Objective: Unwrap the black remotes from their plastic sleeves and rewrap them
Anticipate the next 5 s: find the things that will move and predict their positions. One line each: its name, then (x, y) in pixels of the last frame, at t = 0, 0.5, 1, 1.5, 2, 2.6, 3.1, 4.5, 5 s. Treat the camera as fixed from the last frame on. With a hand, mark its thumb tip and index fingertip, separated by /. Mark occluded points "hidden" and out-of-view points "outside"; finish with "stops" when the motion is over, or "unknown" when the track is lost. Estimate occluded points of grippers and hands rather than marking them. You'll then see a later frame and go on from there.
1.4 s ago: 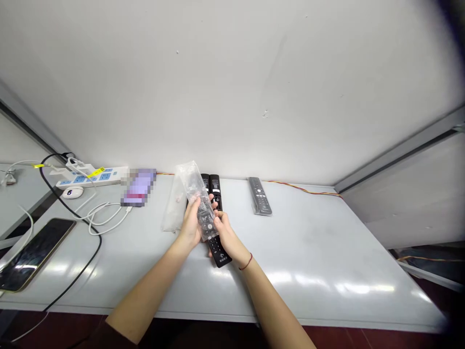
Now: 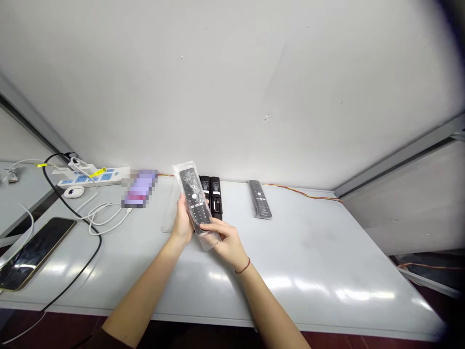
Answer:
black remote control: (195, 201) (191, 205) (193, 206) (194, 203) (198, 202) (199, 211) (213, 205) (274, 200) (269, 198)
clear plastic sleeve: (196, 206) (194, 212) (197, 212) (198, 208) (199, 208) (199, 212) (213, 204) (274, 200) (269, 198)
left hand: (183, 192)/(202, 194) (180, 192)/(197, 192) (191, 195)/(193, 190) (184, 192)/(192, 187) (194, 194)/(201, 191) (203, 204)/(205, 203) (215, 211)/(217, 205) (266, 219)/(266, 205) (258, 214)/(260, 206)
right hand: (202, 234)/(197, 227) (199, 235)/(194, 229) (205, 228)/(205, 221) (217, 224)/(211, 223) (205, 241)/(197, 238) (197, 253)/(191, 249) (206, 228)/(205, 231) (280, 205)/(278, 206) (272, 204)/(269, 205)

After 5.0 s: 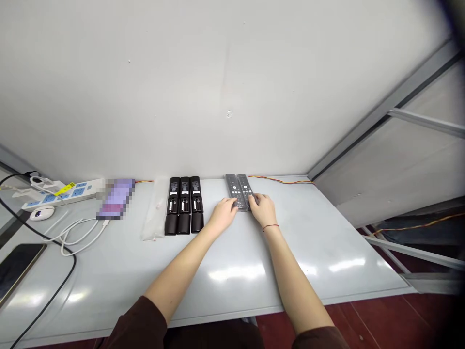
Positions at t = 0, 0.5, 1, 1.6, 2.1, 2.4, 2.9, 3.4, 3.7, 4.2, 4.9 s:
black remote control: (196, 195) (196, 195) (195, 195) (204, 202) (194, 195) (173, 200) (177, 203) (178, 207) (174, 204) (180, 209) (187, 205)
black battery cover: (197, 222) (196, 224) (195, 225) (203, 243) (211, 238) (186, 219) (178, 222) (177, 224) (177, 221) hidden hidden
left hand: (237, 207)/(239, 200) (220, 204)/(224, 199) (193, 199)/(192, 202) (208, 203)/(201, 200) (200, 197)/(192, 186) (167, 195)/(172, 189) (171, 198)/(176, 189) (172, 200)/(179, 193) (168, 199)/(172, 191) (170, 201)/(172, 198) (170, 202)/(169, 201)
right hand: (250, 196)/(248, 197) (236, 202)/(236, 194) (193, 234)/(194, 220) (199, 253)/(198, 233) (212, 247)/(208, 229) (189, 229)/(184, 211) (181, 234)/(172, 219) (182, 236)/(177, 211) (183, 234)/(177, 210) (191, 216)/(190, 213) (204, 207)/(205, 197)

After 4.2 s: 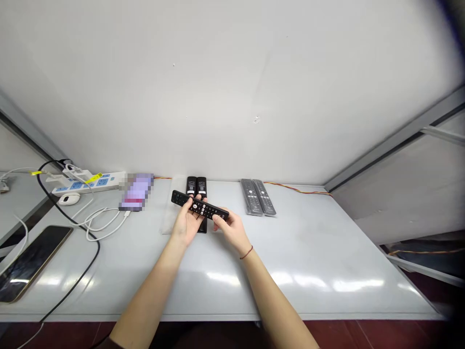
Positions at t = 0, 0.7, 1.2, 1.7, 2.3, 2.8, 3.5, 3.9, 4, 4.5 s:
black remote control: (200, 207) (208, 204) (220, 210) (206, 204) (223, 206) (219, 213) (207, 243) (205, 236) (206, 234) (208, 230)
clear plastic sleeve: hidden hidden hidden hidden (173, 205) (175, 197) (180, 201) (180, 192) (179, 193) (180, 197)
left hand: (191, 199)/(192, 196) (194, 200)/(191, 198) (220, 222)/(215, 203) (188, 198)/(194, 193) (171, 199)/(171, 195) (170, 202)/(170, 203) (181, 195)/(179, 197) (184, 197)/(186, 193) (183, 197)/(186, 192) (188, 198)/(176, 187)
right hand: (213, 215)/(210, 212) (227, 208)/(227, 198) (234, 200)/(227, 202) (215, 219)/(220, 213) (214, 218)/(222, 215) (211, 227)/(217, 221) (219, 268)/(212, 255) (216, 257)/(211, 247) (215, 255)/(210, 243) (210, 251)/(207, 235)

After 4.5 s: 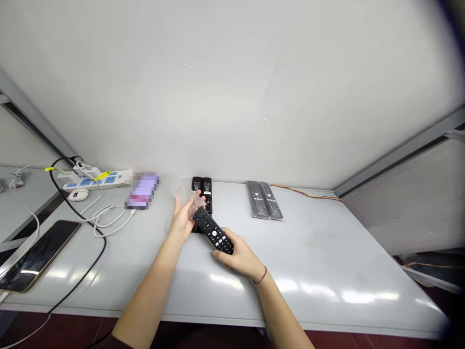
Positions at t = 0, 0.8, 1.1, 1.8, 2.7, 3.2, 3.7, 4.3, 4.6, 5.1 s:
black remote control: (213, 231) (217, 222) (219, 222) (193, 221) (206, 196) (206, 195) (204, 201) (193, 200) (185, 199) (185, 198)
clear plastic sleeve: (185, 197) (207, 192) (213, 199) (181, 197) (208, 202) (208, 201) (206, 209) (198, 206) (192, 204) (191, 202)
left hand: (193, 198)/(182, 187) (218, 209)/(215, 199) (215, 206)/(219, 207) (184, 194)/(191, 195) (214, 205)/(216, 205) (202, 204)/(216, 202) (195, 198)/(209, 195) (189, 197)/(193, 191) (180, 196)/(181, 190) (181, 196)/(179, 188)
right hand: (214, 253)/(212, 236) (212, 238)/(219, 218) (217, 231)/(222, 220) (202, 257)/(194, 224) (219, 231)/(213, 215) (217, 231)/(210, 219) (213, 235)/(208, 230) (224, 227)/(217, 218) (222, 228)/(223, 223) (219, 219)/(217, 218)

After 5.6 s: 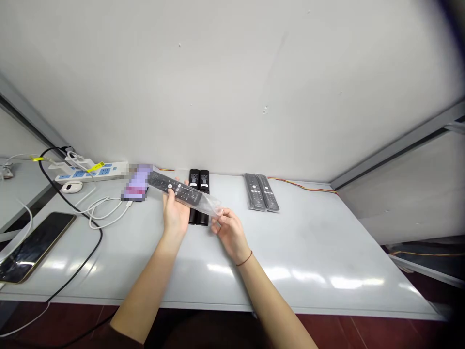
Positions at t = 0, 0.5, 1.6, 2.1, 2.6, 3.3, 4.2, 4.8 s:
black remote control: (176, 189) (192, 195) (192, 204) (191, 206) (196, 210) (220, 199) (277, 181) (282, 194)
clear plastic sleeve: (184, 193) (195, 206) (192, 209) (191, 208) (196, 210) (220, 199) (277, 181) (282, 194)
left hand: (172, 186)/(170, 179) (191, 189)/(191, 183) (194, 190)/(192, 180) (195, 192)/(197, 186) (203, 197)/(207, 191) (213, 203)/(217, 204) (205, 200)/(208, 198) (201, 197)/(204, 197)
right hand: (220, 216)/(221, 217) (212, 221)/(204, 218) (193, 245)/(181, 242) (193, 246)/(183, 247) (194, 250)/(186, 244) (213, 219)/(210, 215) (272, 198)/(267, 193) (284, 201)/(281, 200)

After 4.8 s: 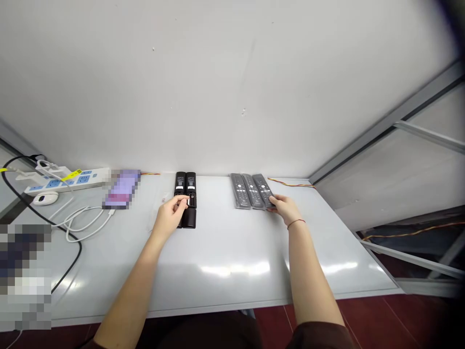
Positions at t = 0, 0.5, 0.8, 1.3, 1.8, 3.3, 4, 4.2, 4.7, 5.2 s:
black remote control: (191, 190) (191, 190) (191, 190) (193, 192) (202, 194) (191, 197) (191, 196) (188, 194) (189, 202) (201, 195)
black battery cover: (190, 218) (190, 218) (190, 218) (188, 227) (198, 237) (187, 215) (188, 213) (189, 211) hidden hidden
left hand: (186, 200)/(189, 199) (180, 199)/(183, 197) (178, 197)/(183, 195) (198, 194)/(191, 198) (206, 197)/(201, 191) (189, 192)/(190, 184) (189, 191)/(191, 185) (186, 191)/(186, 184) (176, 187)/(178, 187) (198, 198)/(187, 188)
right hand: (267, 198)/(264, 198) (268, 193)/(270, 188) (190, 230)/(190, 207) (188, 232)/(189, 215) (199, 243)/(196, 224) (191, 225)/(193, 198) (192, 224)/(192, 198) (190, 222)/(191, 196) (204, 207)/(200, 197) (224, 193)/(213, 190)

